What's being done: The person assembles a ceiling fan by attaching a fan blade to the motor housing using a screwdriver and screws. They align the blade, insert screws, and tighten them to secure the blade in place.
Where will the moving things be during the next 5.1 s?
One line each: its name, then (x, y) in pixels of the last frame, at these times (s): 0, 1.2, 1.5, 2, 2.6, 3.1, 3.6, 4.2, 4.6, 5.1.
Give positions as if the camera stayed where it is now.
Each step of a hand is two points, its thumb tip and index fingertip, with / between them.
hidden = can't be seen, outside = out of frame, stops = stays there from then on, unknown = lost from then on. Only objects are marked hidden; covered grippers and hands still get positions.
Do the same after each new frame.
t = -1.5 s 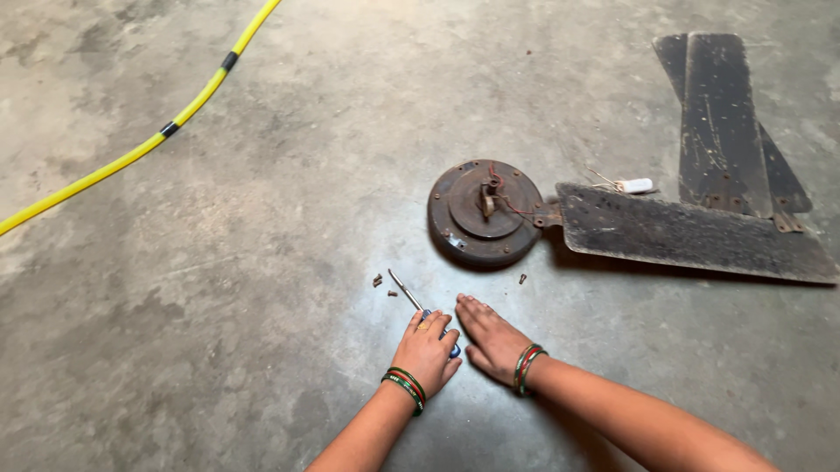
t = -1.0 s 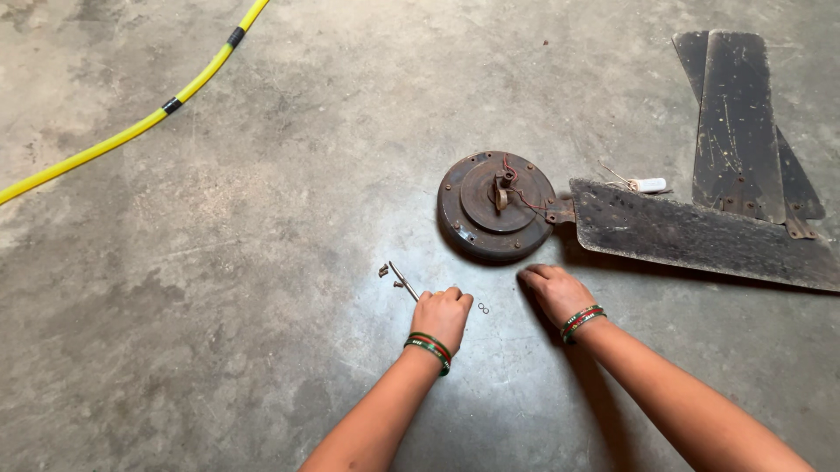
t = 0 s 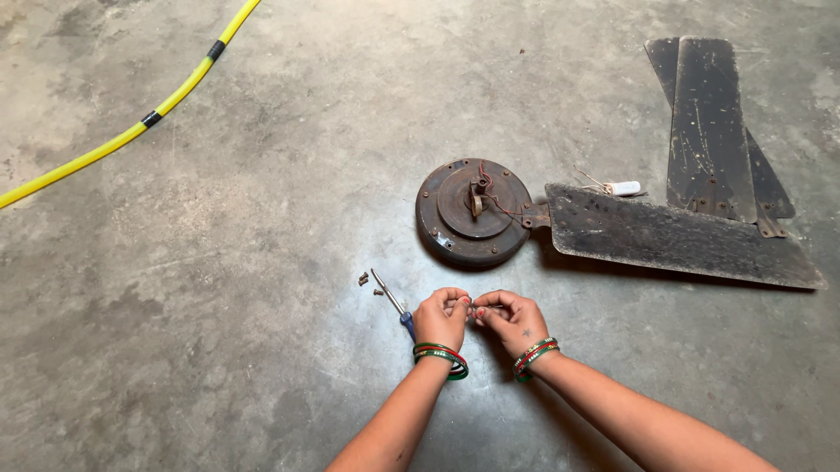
round rusty fan motor housing: (474, 212) (474, 212) (474, 212) (474, 212) (474, 212) (472, 200) (473, 198) (475, 198) (478, 197) (479, 190)
small metal screw: (472, 308) (490, 274) (491, 276) (500, 262) (510, 249) (522, 226) (532, 205) (518, 225) (510, 238) (510, 238)
left hand: (465, 299)/(464, 297) (480, 273)/(482, 270) (484, 267)/(488, 267) (492, 265)/(494, 256) (503, 253)/(505, 245) (529, 273)/(526, 229) (518, 255)/(522, 224) (517, 259)/(522, 227) (519, 256)/(527, 224) (516, 206)/(536, 174)
right hand: (481, 312)/(476, 305) (500, 279)/(496, 273) (500, 280)/(496, 274) (506, 269)/(502, 263) (519, 254)/(511, 247) (552, 205)/(549, 195) (545, 209)/(538, 201) (535, 209)/(537, 209) (576, 234)/(589, 188) (630, 235)/(610, 206)

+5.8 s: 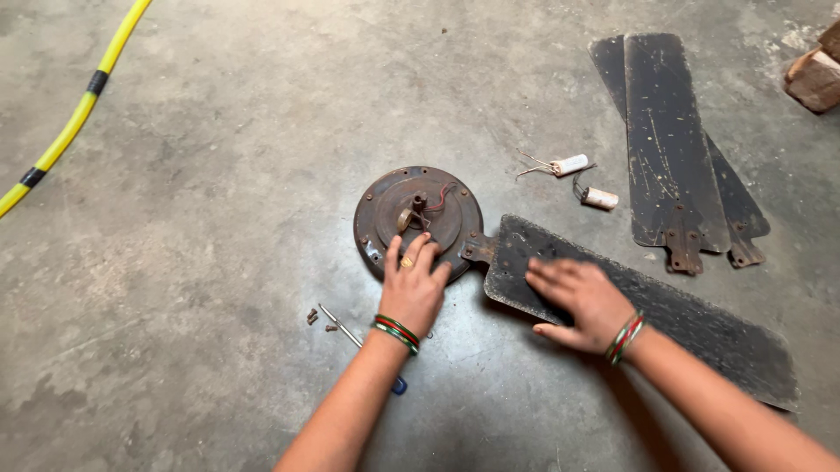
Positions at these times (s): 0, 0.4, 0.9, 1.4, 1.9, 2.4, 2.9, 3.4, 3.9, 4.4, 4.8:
blue-handled screwdriver: (357, 345) (357, 345) (357, 345) (357, 345) (357, 345) (357, 345) (357, 345) (357, 345) (357, 345) (357, 345) (373, 358)
dark metal fan blade: (630, 308) (625, 322) (597, 360) (597, 354) (590, 371) (591, 372) (592, 371) (595, 374) (592, 376) (589, 380) (607, 408)
small metal screw: (469, 250) (469, 250) (469, 250) (469, 250) hidden hidden hidden (458, 274) stops
left hand: (439, 279)/(446, 264) (453, 302)/(455, 268) (482, 304)/(493, 303) (484, 301)/(496, 305) (490, 306)/(497, 302) (492, 308)/(497, 302) (493, 311)/(497, 308) (489, 312)/(494, 305) (493, 311)/(497, 312) (392, 337)/(402, 324) (362, 355)/(368, 351)
right hand: (537, 330)/(529, 274) (541, 342)/(522, 247) (520, 344)/(523, 253) (522, 303)/(540, 246) (461, 274)/(464, 267) (464, 271)/(467, 267) (464, 277)/(462, 272) (466, 271)/(467, 260) (462, 274)/(458, 268) (487, 273)/(483, 259) (479, 318)/(476, 308)

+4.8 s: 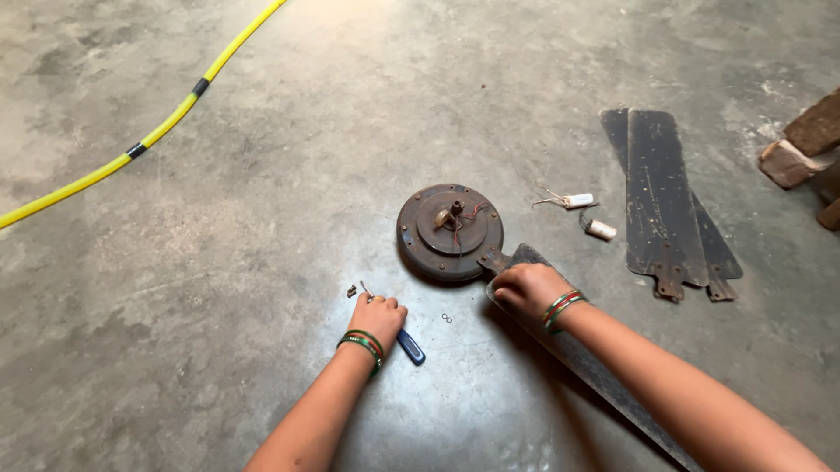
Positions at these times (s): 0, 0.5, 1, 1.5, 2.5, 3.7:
blue-handled screwdriver: (396, 329) (439, 292) (544, 235) (534, 240) (512, 245) (505, 238)
dark metal fan blade: (601, 374) (600, 371) (608, 354) stops
left hand: (392, 319)/(395, 319) (429, 294)/(439, 283) (515, 306)/(499, 272) (507, 312)/(500, 277) stops
right hand: (500, 293)/(498, 287) (484, 305)/(477, 281) (580, 223)/(572, 221) (559, 231)/(553, 223) (511, 241)/(537, 232) (506, 211)/(520, 214)

